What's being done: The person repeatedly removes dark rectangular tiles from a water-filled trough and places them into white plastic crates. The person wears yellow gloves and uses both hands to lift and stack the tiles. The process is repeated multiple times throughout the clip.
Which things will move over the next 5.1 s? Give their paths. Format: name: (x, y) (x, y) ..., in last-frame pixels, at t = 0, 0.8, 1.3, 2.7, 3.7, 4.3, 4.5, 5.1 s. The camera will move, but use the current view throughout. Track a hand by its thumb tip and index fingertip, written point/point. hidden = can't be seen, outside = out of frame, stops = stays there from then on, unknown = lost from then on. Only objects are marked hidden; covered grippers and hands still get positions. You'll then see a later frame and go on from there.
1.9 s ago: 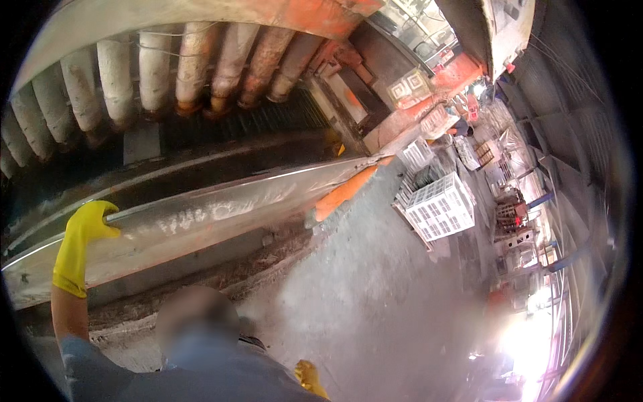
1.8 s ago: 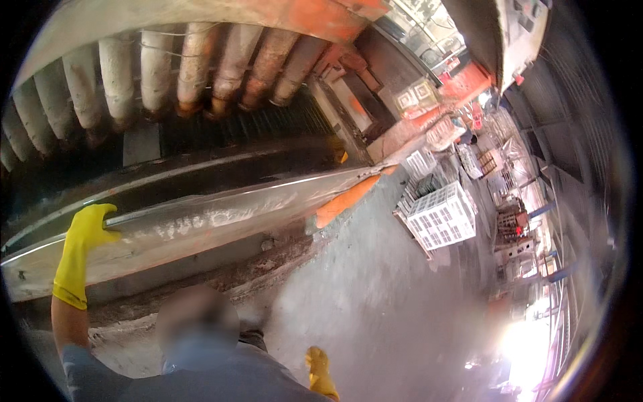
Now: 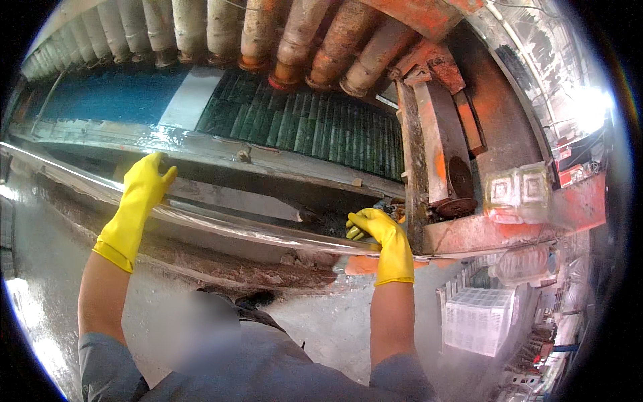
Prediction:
left hand: (172, 170)/(162, 160) (174, 166)/(164, 154) (177, 160)/(167, 146) (177, 165)/(168, 161) (168, 213)/(154, 202) (167, 243)/(153, 232) (167, 251)/(153, 239) (173, 263)/(158, 252)
right hand: (348, 214)/(350, 225) (376, 195)/(375, 201) (374, 206)/(379, 215) (336, 176)/(342, 151) (334, 185)/(333, 160) (328, 194)/(319, 185) (329, 201)/(325, 181) (327, 212)/(332, 172)

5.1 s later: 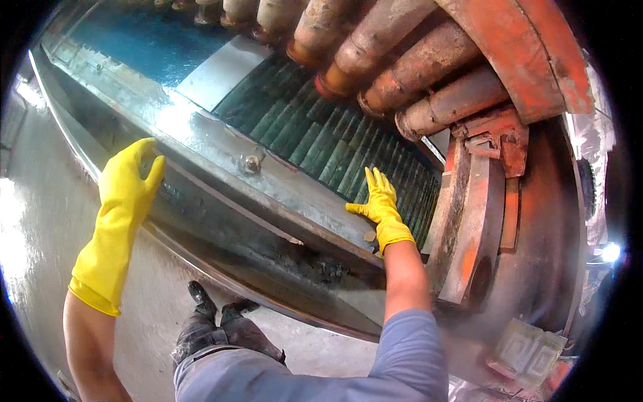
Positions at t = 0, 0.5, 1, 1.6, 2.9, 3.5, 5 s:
mesh-backed sheet of dark green tiles: (354, 158) (354, 158) (354, 158) (354, 158) hidden (367, 147) (368, 154)
left hand: (158, 160)/(150, 140) (163, 154)/(154, 136) (191, 109)/(183, 95) (198, 95)/(191, 80) (250, 51)/(241, 44) (231, 67)/(223, 57) (190, 116)/(181, 105)
right hand: (349, 208)/(369, 167) (358, 193)/(357, 166) (370, 175)/(369, 157) (375, 173)/(371, 151) (378, 153)/(386, 148) (374, 156)/(376, 145) (388, 189)/(383, 167)

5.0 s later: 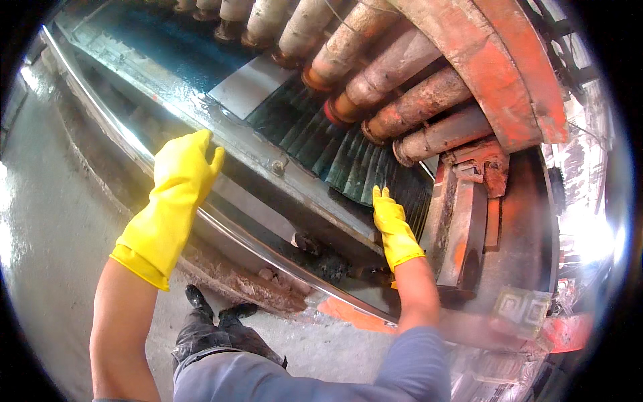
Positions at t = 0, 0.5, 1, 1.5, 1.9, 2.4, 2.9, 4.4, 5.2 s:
mesh-backed sheet of dark green tiles: (367, 176) (362, 193) (386, 185) (387, 178) (388, 205) (439, 302) outside (409, 388) (452, 359)
left hand: (220, 149)/(208, 135) (217, 155)/(207, 140) (214, 155)/(205, 141) (215, 153)/(205, 138) (219, 152)/(208, 138) (231, 152)/(219, 139) (230, 126)/(225, 108) (391, 383)/(378, 387) (444, 357)/(437, 365)
right hand: (382, 207)/(378, 187) (376, 222)/(372, 209) (420, 193)/(412, 182) (400, 179)/(421, 168) (407, 185)/(422, 181) (498, 289)/(501, 271) outside (402, 395)/(402, 391) (443, 364)/(443, 364)

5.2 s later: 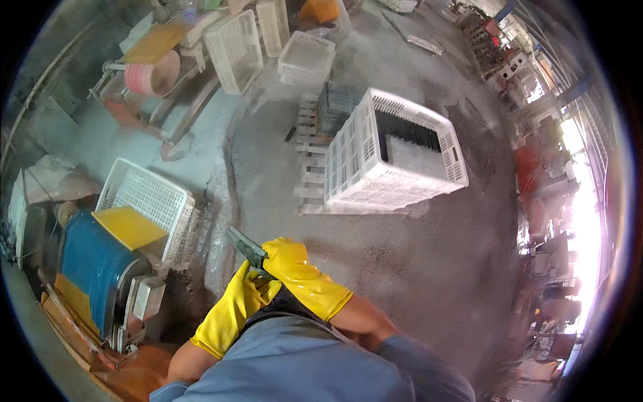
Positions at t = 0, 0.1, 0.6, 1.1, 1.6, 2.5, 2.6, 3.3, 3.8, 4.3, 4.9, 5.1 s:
mesh-backed sheet of dark green tiles: (248, 248) (255, 231) (296, 156) (318, 142) (316, 145) (315, 150) (315, 150) (315, 152) (317, 149) (316, 154) (313, 159) (311, 165)
small dark rectangular tile: (290, 134) (290, 134) (290, 134) (290, 134) (290, 134) (283, 141) (282, 141) (322, 82) (325, 81) (333, 82) (338, 82) (332, 88)
left hand: (245, 259)/(266, 267) (252, 242)/(272, 250) (266, 157)/(273, 169) (231, 111)/(231, 121) (275, 107)/(270, 110) (289, 146)/(281, 147) (284, 144)/(277, 145) (321, 82)/(320, 86) (328, 79)/(324, 85) stops
right hand: (266, 257)/(268, 253) (272, 239)/(274, 235) (309, 163)/(310, 160) (325, 150)/(326, 151) (321, 152)/(321, 154) (318, 151)/(324, 153) (319, 150)/(323, 152) (320, 155)/(323, 156) (320, 153)/(324, 155) (318, 157)/(322, 161) (315, 164)/(320, 167) (313, 171)/(319, 174)

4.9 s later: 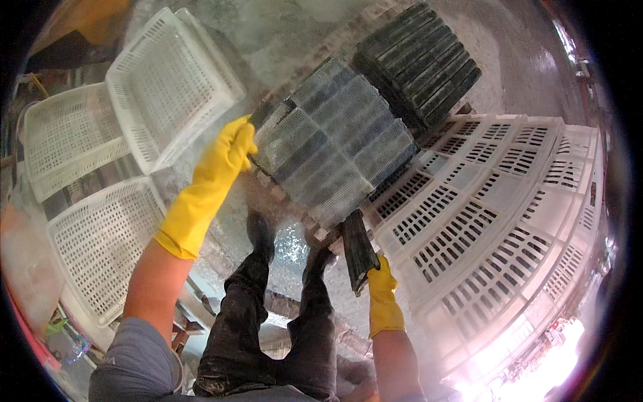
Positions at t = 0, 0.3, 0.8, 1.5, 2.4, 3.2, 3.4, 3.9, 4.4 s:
mesh-backed sheet of dark green tiles: (358, 250) (360, 252) (359, 250) (359, 250) (358, 250) (348, 275) (330, 288) (279, 299) (285, 310)
left hand: (252, 131)/(252, 125) (243, 108)/(238, 108) (247, 134)/(249, 123) (273, 127)/(267, 114) (259, 135)/(251, 115) (259, 279)/(256, 265) (289, 307)/(289, 298) (256, 298)/(262, 312) (267, 301)/(265, 319)
right hand: (369, 270)/(375, 254) (372, 269)/(379, 255) (370, 267)/(377, 254) (373, 267)/(380, 253) (372, 271)/(379, 256) (359, 289)/(367, 269) (344, 312)/(356, 290) (280, 330)/(308, 304) (290, 341)/(317, 316)

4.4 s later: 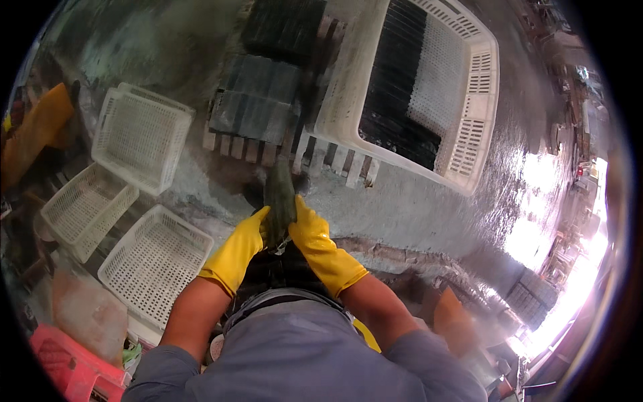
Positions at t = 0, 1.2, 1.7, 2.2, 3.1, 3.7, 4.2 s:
mesh-backed sheet of dark green tiles: (278, 201) (299, 185) (283, 165) (225, 177) (254, 104) stops
left hand: (266, 204)/(270, 215) (298, 195)/(297, 200) (269, 208)/(268, 211) (186, 179)/(189, 179) (217, 118)/(219, 120) (217, 126)/(218, 126) (218, 126)/(217, 128)
right hand: (294, 221)/(301, 195) (310, 236)/(320, 208) (287, 209)/(275, 206) (276, 177)/(268, 181) (283, 117)/(293, 120) (280, 125)/(291, 128) (285, 122)/(294, 126)

